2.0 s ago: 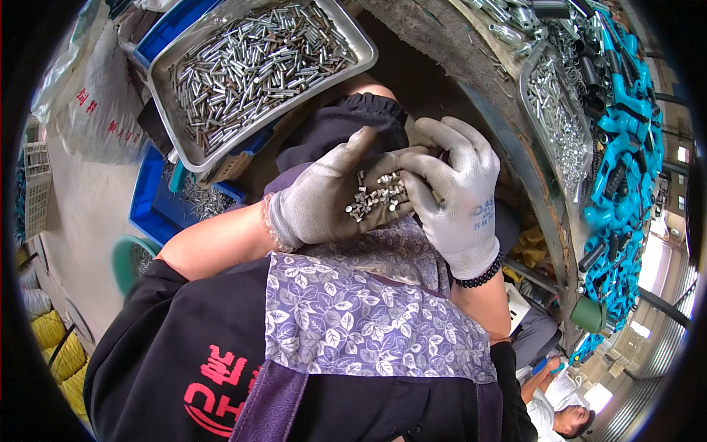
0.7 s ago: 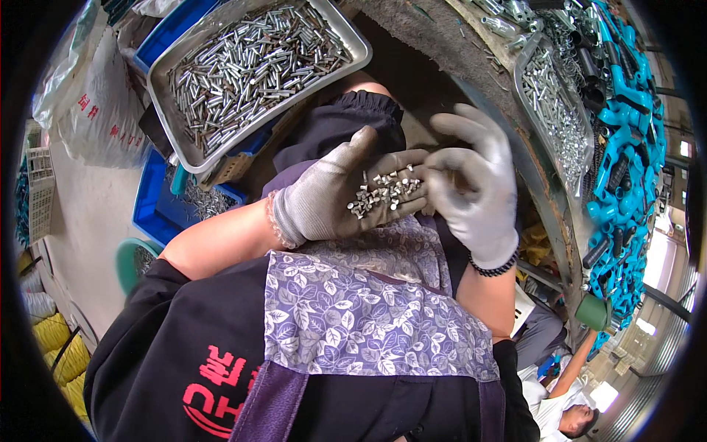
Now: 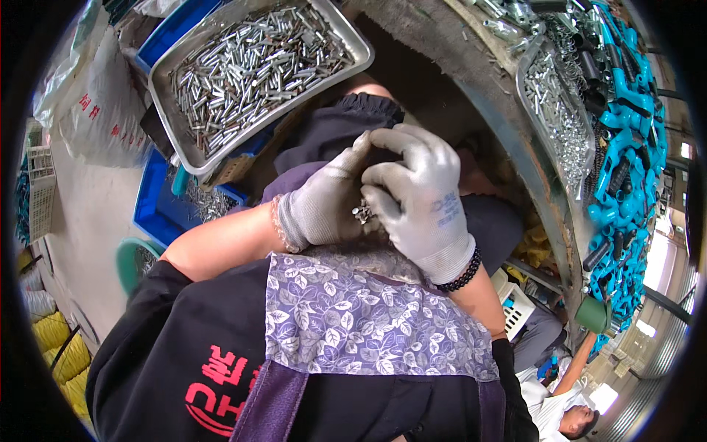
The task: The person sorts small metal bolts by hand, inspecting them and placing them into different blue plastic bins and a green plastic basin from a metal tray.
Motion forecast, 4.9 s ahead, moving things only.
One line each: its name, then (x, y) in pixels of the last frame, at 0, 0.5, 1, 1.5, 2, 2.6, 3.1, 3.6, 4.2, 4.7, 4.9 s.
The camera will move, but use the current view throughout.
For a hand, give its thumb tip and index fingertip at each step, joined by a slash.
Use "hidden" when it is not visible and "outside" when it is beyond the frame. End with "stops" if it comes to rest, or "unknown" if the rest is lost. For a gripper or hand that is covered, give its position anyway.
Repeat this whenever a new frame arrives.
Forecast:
handful of short metal pins: (362, 212) (381, 185) (379, 173) (378, 178) (376, 177) (376, 174) hidden hidden hidden hidden hidden
left hand: (364, 134)/(402, 159) (361, 115)/(423, 148) (353, 106)/(423, 130) (359, 116)/(423, 133) (356, 113)/(421, 130) (360, 115)/(423, 127) (578, 72)/(576, 98) (611, 107)/(591, 120) (446, 96)/(471, 105) (153, 225)/(155, 220) (218, 218)/(220, 214)
right hand: (372, 190)/(376, 176) (492, 54)/(497, 50) (371, 233)/(363, 209) (403, 203)/(403, 173) (411, 197)/(419, 169) (435, 200)/(443, 173) (428, 231)/(448, 214) (444, 249)/(456, 236) (443, 243)/(454, 228) (443, 181)/(438, 160) (423, 157)/(422, 136)

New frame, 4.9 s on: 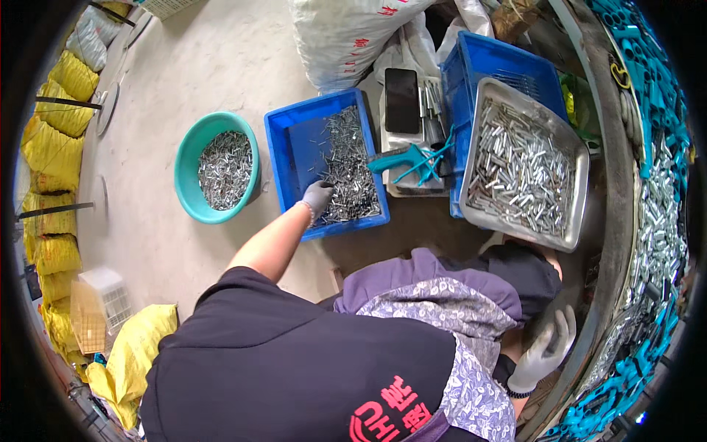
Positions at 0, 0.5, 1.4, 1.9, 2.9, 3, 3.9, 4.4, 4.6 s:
handful of long metal pins: hidden hidden hidden hidden (338, 151) (371, 168) (519, 322) (531, 315) (532, 326)
left hand: (333, 189)/(334, 187) (340, 138)/(334, 135) (356, 137)/(349, 122) (349, 144)/(353, 151) (328, 124)/(343, 111) (364, 133)/(387, 120) (541, 294)/(551, 314) (556, 282)/(568, 302) (560, 308)/(563, 318)
right hand: (552, 327)/(558, 314) (533, 342)/(538, 338) (517, 332)/(528, 323) (516, 327)/(531, 318) (541, 326)/(545, 319) (545, 327)/(551, 316) (545, 326)/(553, 319) (537, 337)/(554, 328) (529, 344)/(544, 337)

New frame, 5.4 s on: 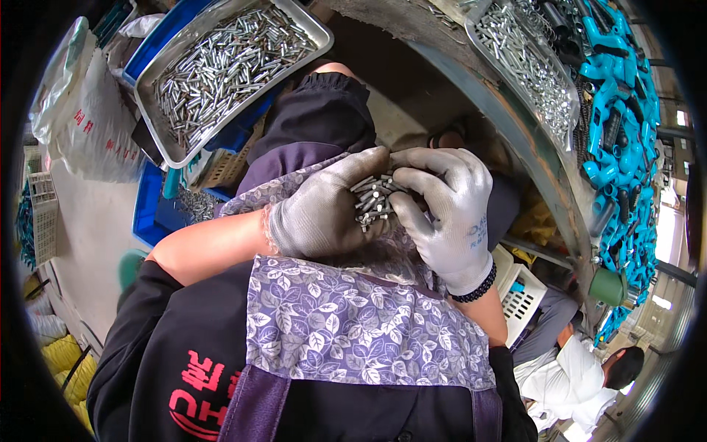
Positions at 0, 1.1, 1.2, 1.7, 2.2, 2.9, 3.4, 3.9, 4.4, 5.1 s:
handful of long metal pins: (374, 200) (359, 208) (359, 209) (368, 211) (359, 207) (352, 200) (346, 195) (348, 191) (348, 190) (349, 185)
pinch of a few metal pins: hidden (387, 200) (384, 200) (403, 196) (484, 155) (545, 95) (544, 92) hidden hidden hidden
left hand: (376, 152)/(398, 162) (363, 164)/(389, 175) (363, 164)/(388, 175) (375, 166)/(399, 182) (369, 166)/(402, 182) (359, 162)/(391, 177) (356, 157)/(387, 173) (355, 155)/(386, 170) (355, 154)/(386, 169) (359, 148)/(393, 154)
right hand: (402, 197)/(405, 180) (389, 202)/(390, 194) (388, 200)/(386, 190) (401, 200)/(404, 191) (468, 156)/(475, 146) (527, 88)/(541, 81) (527, 84)/(536, 74) (537, 77)/(533, 58) (535, 85)/(523, 66) outside

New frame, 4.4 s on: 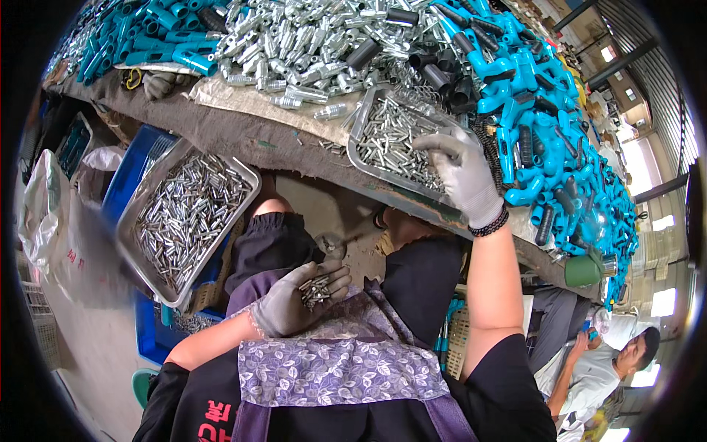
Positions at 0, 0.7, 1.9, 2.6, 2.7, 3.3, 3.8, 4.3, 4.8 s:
handful of long metal pins: (315, 291) (314, 288) (316, 277) (305, 289) (311, 293) (313, 287) (304, 280) stops
left hand: (311, 263)/(340, 265) (313, 259)/(340, 254) (305, 248)/(337, 239) (301, 258)/(325, 257) (310, 264)/(328, 265) (311, 257)/(335, 255) (282, 244)/(315, 245) (294, 243)/(330, 233) (290, 245)/(322, 232)
right hand: (432, 158)/(417, 148) (295, 164)/(273, 160) (312, 280)/(319, 262) (317, 273)/(318, 264) (318, 271)/(319, 262) (394, 216)/(399, 204) (266, 235)/(273, 208) (324, 277)/(322, 265) (322, 282)/(316, 269)

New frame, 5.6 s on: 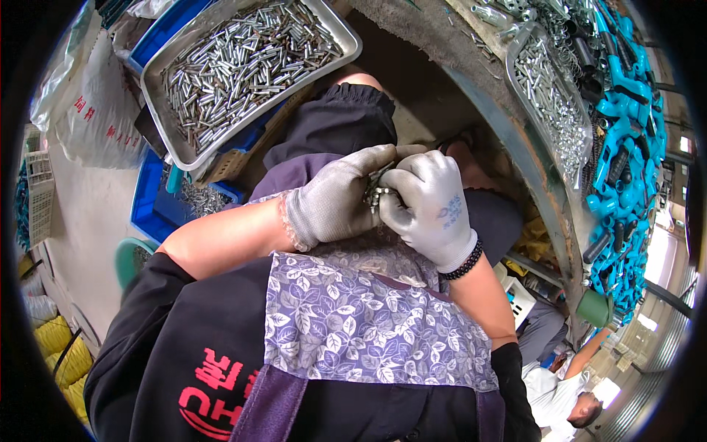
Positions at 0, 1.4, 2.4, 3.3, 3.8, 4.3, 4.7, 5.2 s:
handful of long metal pins: (374, 192) (382, 198) (379, 199) (376, 192) (374, 200) (368, 207) (370, 207) (379, 198)
left hand: (388, 146)/(421, 153) (389, 162)/(414, 169) (384, 160)/(410, 171) (376, 141)/(406, 166) (385, 153)/(412, 168) (377, 148)/(408, 168) (380, 144)/(419, 180) (383, 150)/(418, 178)
right hand: (387, 197)/(388, 184) (411, 183)/(411, 169) (412, 187)/(415, 171) (385, 196)/(380, 169) (392, 183)/(390, 169) (380, 199)/(381, 184) (384, 195)/(385, 181) (407, 197)/(412, 182)

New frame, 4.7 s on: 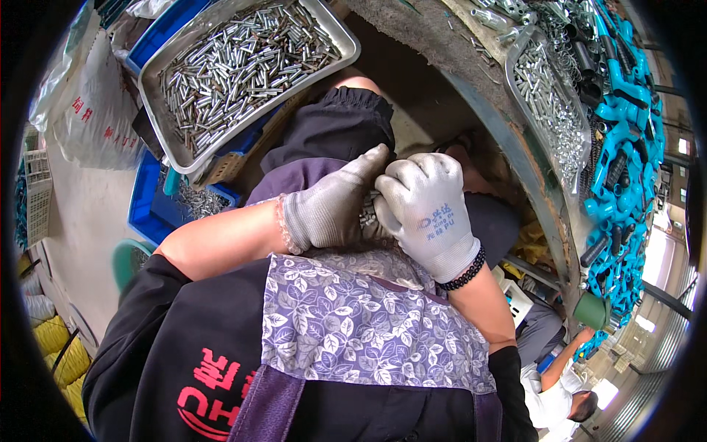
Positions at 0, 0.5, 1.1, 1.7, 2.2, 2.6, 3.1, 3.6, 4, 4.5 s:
handful of long metal pins: (368, 211) (377, 203) (383, 212) (375, 200) (371, 199) (366, 186) (370, 203) (369, 211) (373, 210) (383, 201)
left hand: (379, 148)/(417, 185) (382, 155)/(416, 183) (399, 181)/(421, 194) (386, 170)/(398, 178) (382, 162)/(406, 168) (352, 125)/(404, 148) (366, 137)/(415, 171) (368, 142)/(412, 172) (374, 145)/(419, 176) (380, 137)/(428, 175)
right hand: (382, 200)/(383, 186) (405, 202)/(410, 187) (409, 199)/(416, 188) (499, 159)/(507, 152) (390, 174)/(387, 160) (392, 142)/(388, 117) (385, 193)/(384, 177) (384, 206)/(383, 193) (399, 211)/(394, 196) (566, 122)/(585, 110)

